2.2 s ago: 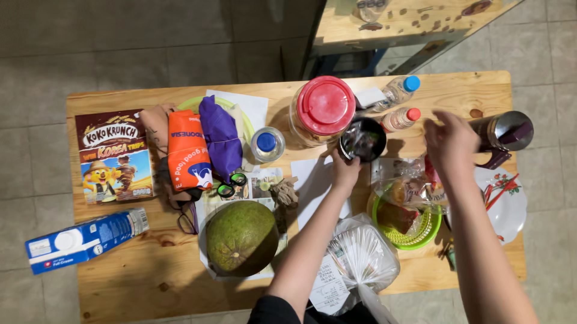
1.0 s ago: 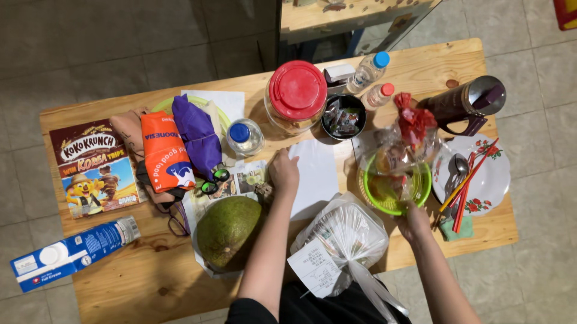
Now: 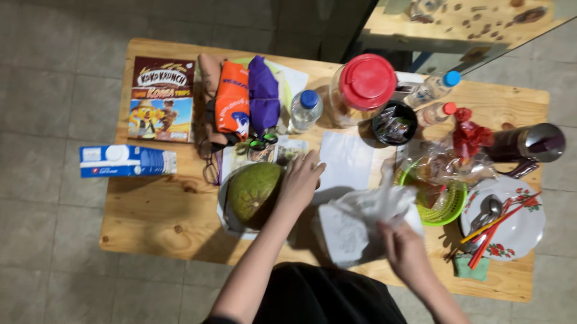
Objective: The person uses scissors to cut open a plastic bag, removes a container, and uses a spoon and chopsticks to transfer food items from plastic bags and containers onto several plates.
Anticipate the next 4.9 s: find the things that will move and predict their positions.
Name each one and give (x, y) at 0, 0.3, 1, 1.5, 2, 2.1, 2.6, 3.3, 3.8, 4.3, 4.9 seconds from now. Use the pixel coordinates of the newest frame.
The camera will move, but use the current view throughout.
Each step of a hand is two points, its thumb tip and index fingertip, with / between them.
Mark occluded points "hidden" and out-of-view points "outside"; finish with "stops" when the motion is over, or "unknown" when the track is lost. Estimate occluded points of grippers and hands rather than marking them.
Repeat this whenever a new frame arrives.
clear plastic bag with receipt: (368, 223) (362, 181) (341, 164) (341, 164) (356, 165) (360, 165) (359, 160) (359, 158) (357, 157) (353, 151) (353, 151)
black and green scissors: (261, 141) (261, 141) (262, 146) (353, 245) (351, 228) (352, 219) (352, 208) (351, 195) stops
left hand: (311, 178)/(319, 170) (296, 149)/(294, 141) (248, 169)/(248, 157) (300, 252)/(316, 245) (360, 152)/(350, 157) (362, 151)/(350, 157) (361, 146)/(352, 150) (346, 150)/(351, 149) (351, 155)/(353, 151) (358, 223)/(354, 211) (346, 179)/(338, 162)
right hand: (383, 231)/(379, 225) (380, 188)/(377, 184) (328, 204)/(326, 198) (348, 260)/(345, 249) (351, 238)/(340, 244) (352, 228)/(343, 237) (355, 213)/(342, 225) (334, 195)/(346, 206) (340, 201)/(349, 216) (344, 205)/(344, 213) (343, 199)/(343, 210)

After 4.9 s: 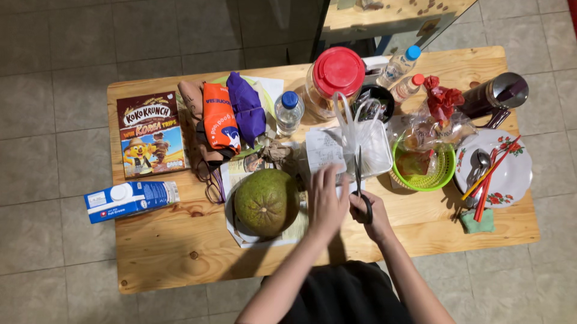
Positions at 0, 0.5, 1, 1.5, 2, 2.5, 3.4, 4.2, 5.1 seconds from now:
black and green scissors: (359, 191) (361, 188) (360, 189) (363, 188) (380, 229) (386, 206) (384, 201) stops
left hand: (350, 177)/(339, 164) (349, 159)/(349, 155) (348, 157)/(350, 154) (376, 209)/(369, 200) (349, 176)/(341, 165) (329, 161)/(339, 156) (299, 128)/(308, 140) (359, 168)/(358, 164) (312, 149)/(311, 134)
right hand: (353, 197)/(355, 207) (350, 193)/(358, 203) (348, 195)/(360, 206) (355, 198)/(356, 202) (365, 243)/(379, 244) (381, 215)/(395, 217) (405, 155)/(401, 145) (352, 199)/(366, 192) (396, 160)/(389, 153)

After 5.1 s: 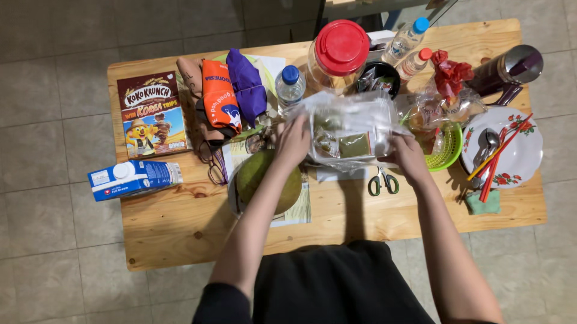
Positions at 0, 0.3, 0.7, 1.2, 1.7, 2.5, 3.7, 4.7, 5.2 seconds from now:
clear plastic bag with receipt: (347, 121) (349, 127) (350, 149) (342, 174) stops
clear plastic food container: (350, 133) (351, 146) (360, 186) (257, 267) (189, 236) (190, 232) (205, 225) (199, 231) (199, 231)
clear lid with green sauce packets: (348, 133) (351, 144) (360, 183) (265, 259) (199, 231) (203, 224) (201, 229) (213, 231) (196, 255)
left hand: (306, 131)/(306, 116) (317, 126)/(313, 130) (320, 176)/(314, 181) (221, 272)/(222, 278) (189, 263)/(194, 260) (229, 244)/(189, 218) (206, 244)/(202, 236) (195, 241)/(199, 240) (190, 259)/(186, 249)
right hand: (392, 141)/(385, 135) (389, 150)/(388, 150) (410, 189)/(405, 194) (316, 248)/(317, 249) (220, 203)/(224, 200) (220, 195)/(227, 198) (232, 229)/(232, 222) (230, 241)/(239, 240) (218, 278)/(219, 269)

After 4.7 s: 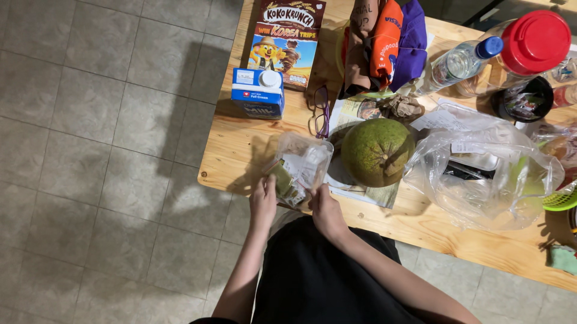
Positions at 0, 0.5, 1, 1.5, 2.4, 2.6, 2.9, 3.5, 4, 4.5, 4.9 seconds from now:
clear plastic bag with receipt: (482, 171) (482, 171) (482, 171) (482, 171) (482, 171) (474, 149) (482, 149) (454, 171) (440, 192) (452, 182) (452, 182)
clear lid with green sauce packets: (293, 176) (272, 191) (226, 188) (233, 161) (239, 148) stops
lidded food container with receipt: hidden hidden hidden hidden (463, 173) (455, 163) (475, 198) outside (561, 204) (515, 191) (526, 185)
black plastic cutlery packet: (469, 171) (469, 171) (469, 171) (469, 171) (469, 171) (465, 174) (459, 178) (448, 186) (461, 189) (397, 250) (287, 43)
left hand: (273, 178)/(271, 178) (258, 193)/(254, 182) (212, 197)/(219, 193) (213, 162)/(209, 160) (411, 200)/(431, 185) (403, 189)/(401, 182) (409, 168)/(404, 165) (459, 191)/(474, 177) (437, 191)/(459, 181) (392, 282)/(411, 260) (299, 82)/(328, 64)
right hand: (311, 193)/(317, 195) (294, 222)/(297, 213) (256, 223)/(258, 205) (384, 219)/(375, 212) (448, 155)/(443, 150) (476, 165)/(467, 165) (515, 217)/(495, 203) outside (573, 238)/(553, 220) (530, 232)/(517, 215) (540, 225)/(536, 222)

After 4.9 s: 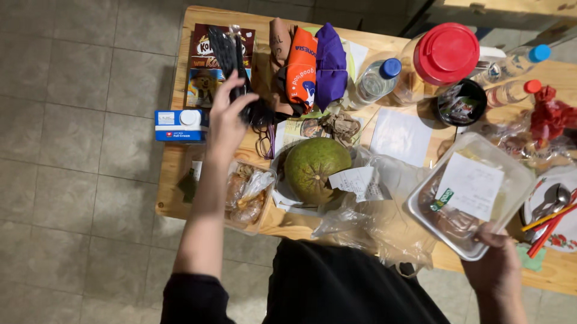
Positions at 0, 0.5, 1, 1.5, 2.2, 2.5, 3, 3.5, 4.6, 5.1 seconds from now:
clear plastic bag with receipt: (379, 209) (379, 209) (423, 180) (420, 148) (408, 146) stops
lidded food container with receipt: (469, 195) (479, 206) (572, 235) outside (416, 160) (425, 156) stops
black plastic cutlery packet: (234, 72) (224, 91) stops
spoons and chopsticks bunch: (552, 214) (552, 214) (552, 214) (552, 214) (552, 214) (552, 214) outside outside outside outside
white plate with red flowers: (554, 207) (554, 207) (554, 207) (554, 207) (554, 207) (554, 207) (554, 207) (554, 207) (483, 252) (361, 221)
left hand: (237, 114)/(260, 96) (330, 179)/(337, 158) (433, 150)/(434, 149) (426, 200)/(437, 155) (371, 234)/(367, 223) (370, 246)/(366, 237) (378, 264)/(376, 257) (549, 221)/(536, 215) (479, 282)/(455, 265) (358, 253)/(341, 245)
right hand: (483, 235)/(480, 232) (487, 251)/(480, 222) outside/(573, 252) outside (418, 185)/(418, 181) (465, 214)/(462, 214) (568, 204)/outside (575, 205)/outside outside outside

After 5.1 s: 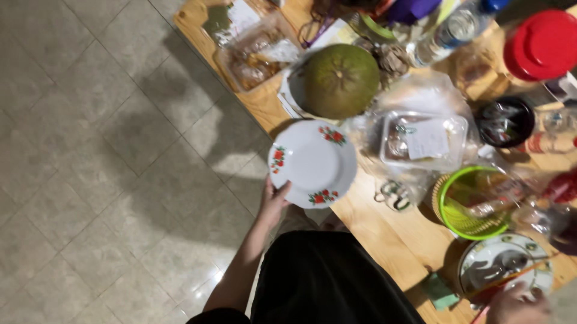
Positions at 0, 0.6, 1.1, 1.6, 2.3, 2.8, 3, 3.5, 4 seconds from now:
clear plastic food container: (259, 54) (259, 54) (259, 54) (259, 54) (265, 79) (250, 95) (250, 98) (249, 135) (300, 162)
white plate with red flowers: (312, 164) (322, 159) (311, 143) (266, 127) stops
large green pomelo: (340, 81) (328, 70) (316, 56) (272, 44) stops
tied plastic bags of brown sauce: (261, 56) (261, 56) (261, 56) (243, 70) (255, 80) (245, 63) (244, 56) (197, 47) (193, 67)
left hand: (288, 184)/(279, 171) (302, 175)/(294, 162) (293, 160)/(285, 152) (218, 74)/(217, 62) (235, 85)/(228, 73) (216, 57)/(215, 46) (215, 50)/(215, 47) (167, 37)/(161, 30) (166, 60)/(150, 51)
right hand: (510, 271)/(520, 281) (346, 76)/(343, 89) (338, 89)/(332, 99) (273, 124)/(277, 120) (244, 112)/(246, 115) (245, 112)/(253, 109) (248, 117)/(259, 111) (259, 168)/(273, 148) (287, 181)/(311, 171)

